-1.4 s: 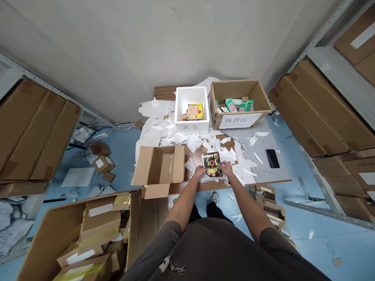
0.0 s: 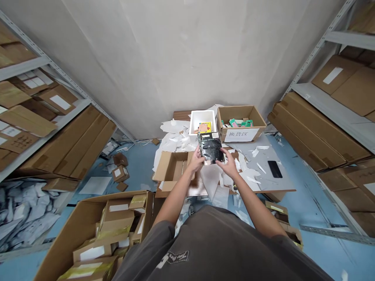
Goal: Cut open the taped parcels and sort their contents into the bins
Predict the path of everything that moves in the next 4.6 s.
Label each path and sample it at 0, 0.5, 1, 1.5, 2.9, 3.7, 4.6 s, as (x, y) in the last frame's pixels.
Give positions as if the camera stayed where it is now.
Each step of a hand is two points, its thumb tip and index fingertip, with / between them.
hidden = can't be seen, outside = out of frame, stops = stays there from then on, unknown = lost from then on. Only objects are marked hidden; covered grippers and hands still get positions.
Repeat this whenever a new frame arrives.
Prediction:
black 365 product packet: (210, 148) (213, 149) (210, 149) (218, 148) (207, 125) stops
translucent wrapping sheet: (211, 180) (211, 180) (211, 180) (211, 180) (211, 180) (213, 181) (178, 169)
left hand: (208, 158)/(202, 141) (206, 157)/(201, 145) (207, 159)/(202, 142) (211, 159)/(206, 142) (205, 139)/(200, 132) (210, 185)/(211, 182) (170, 189)/(173, 179)
right hand: (216, 162)/(219, 148) (218, 158)/(221, 149) (216, 159)/(220, 147) (228, 157)/(229, 147) (216, 134)/(216, 132) (216, 186)/(217, 181) (173, 178)/(177, 169)

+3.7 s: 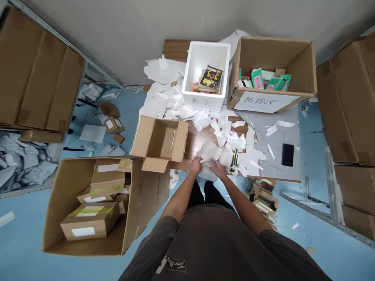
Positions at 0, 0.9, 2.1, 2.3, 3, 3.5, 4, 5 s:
small open cardboard box: (161, 141) (166, 146) (283, 183) (327, 229) (337, 217) hidden hidden hidden
translucent wrapping sheet: (207, 155) (167, 139) (275, 182) (275, 182) hidden hidden hidden hidden
left hand: (202, 163)/(204, 159) (153, 167)/(156, 156) (252, 194)/(251, 191) (289, 222)/(289, 220) (310, 238)/(324, 236) (239, 194)/(242, 181) (130, 216)/(118, 207) (101, 182)/(98, 188)
right hand: (209, 167)/(210, 159) (155, 156)/(162, 143) (268, 210)/(269, 208) (299, 245)/(299, 242) (321, 259)/(334, 256) (261, 202)/(267, 189) (147, 206)/(139, 194) (106, 180)/(88, 179)

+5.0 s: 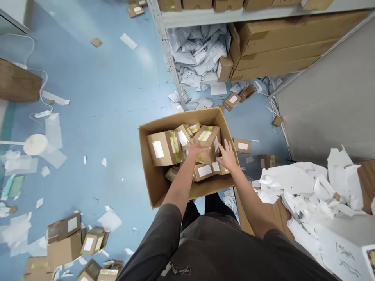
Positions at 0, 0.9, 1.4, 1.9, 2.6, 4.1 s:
yellow-taped parcel with white label: (205, 141) (199, 152) (198, 157) (204, 178) (281, 252) (295, 266)
left hand: (210, 149)/(197, 139) (200, 175)/(193, 159) (194, 178)/(188, 163) (185, 206)/(187, 191) (263, 256)/(286, 256) (274, 280)/(288, 277)
right hand: (217, 158)/(217, 143) (211, 155)/(205, 142) (212, 169)/(210, 156) (218, 213)/(227, 204) outside outside

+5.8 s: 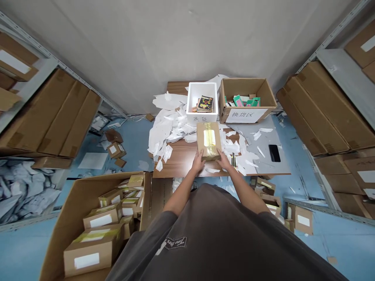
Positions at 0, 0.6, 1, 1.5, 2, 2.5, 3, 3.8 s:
yellow-taped parcel with white label: (209, 140) (207, 154) (206, 152) (202, 155) (200, 154) (200, 153) stops
yellow and black box cutter: (233, 160) (233, 160) (233, 160) (233, 160) (233, 160) (232, 160) (231, 147) (207, 138)
left hand: (207, 160)/(203, 150) (200, 143)/(196, 137) (204, 168)/(197, 152) (197, 157)/(192, 144) (195, 165)/(193, 145) (197, 163)/(192, 143) (198, 165)/(195, 143) (200, 167)/(196, 144)
right hand: (217, 160)/(217, 148) (214, 144)/(214, 139) (215, 166)/(216, 152) (207, 149)/(208, 138) (227, 164)/(229, 155) (231, 162)/(234, 163) (231, 150)/(232, 150) (206, 141)/(208, 139)

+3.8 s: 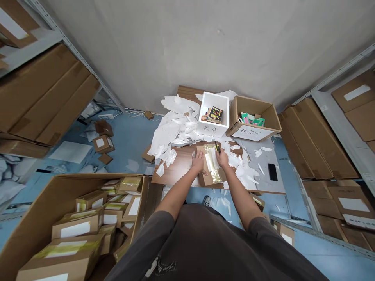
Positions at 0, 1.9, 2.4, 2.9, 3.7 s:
yellow and black box cutter: (217, 148) (208, 147) (217, 169) (229, 178) (232, 161)
left hand: (208, 177)/(205, 152) (212, 173)/(205, 152) (210, 173)/(204, 152) (211, 173)/(204, 152) (217, 180)/(219, 167)
right hand: (217, 151)/(218, 150) (206, 155)/(209, 149) (217, 175)/(218, 173) (228, 181)/(230, 180) (225, 167)/(231, 163)

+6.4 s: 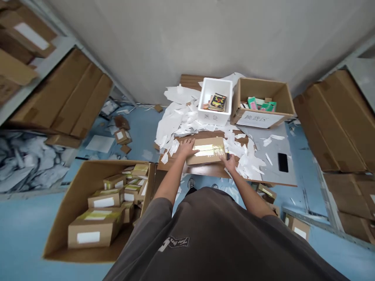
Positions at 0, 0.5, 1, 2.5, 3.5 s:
yellow-taped parcel with white label: (206, 151) (195, 150) stops
yellow and black box cutter: (227, 155) (219, 154) (212, 154) (219, 162) (218, 161)
left hand: (198, 150)/(194, 139) (190, 164)/(184, 158) (189, 166)/(199, 160) (204, 171)/(208, 153) (205, 156)/(205, 141)

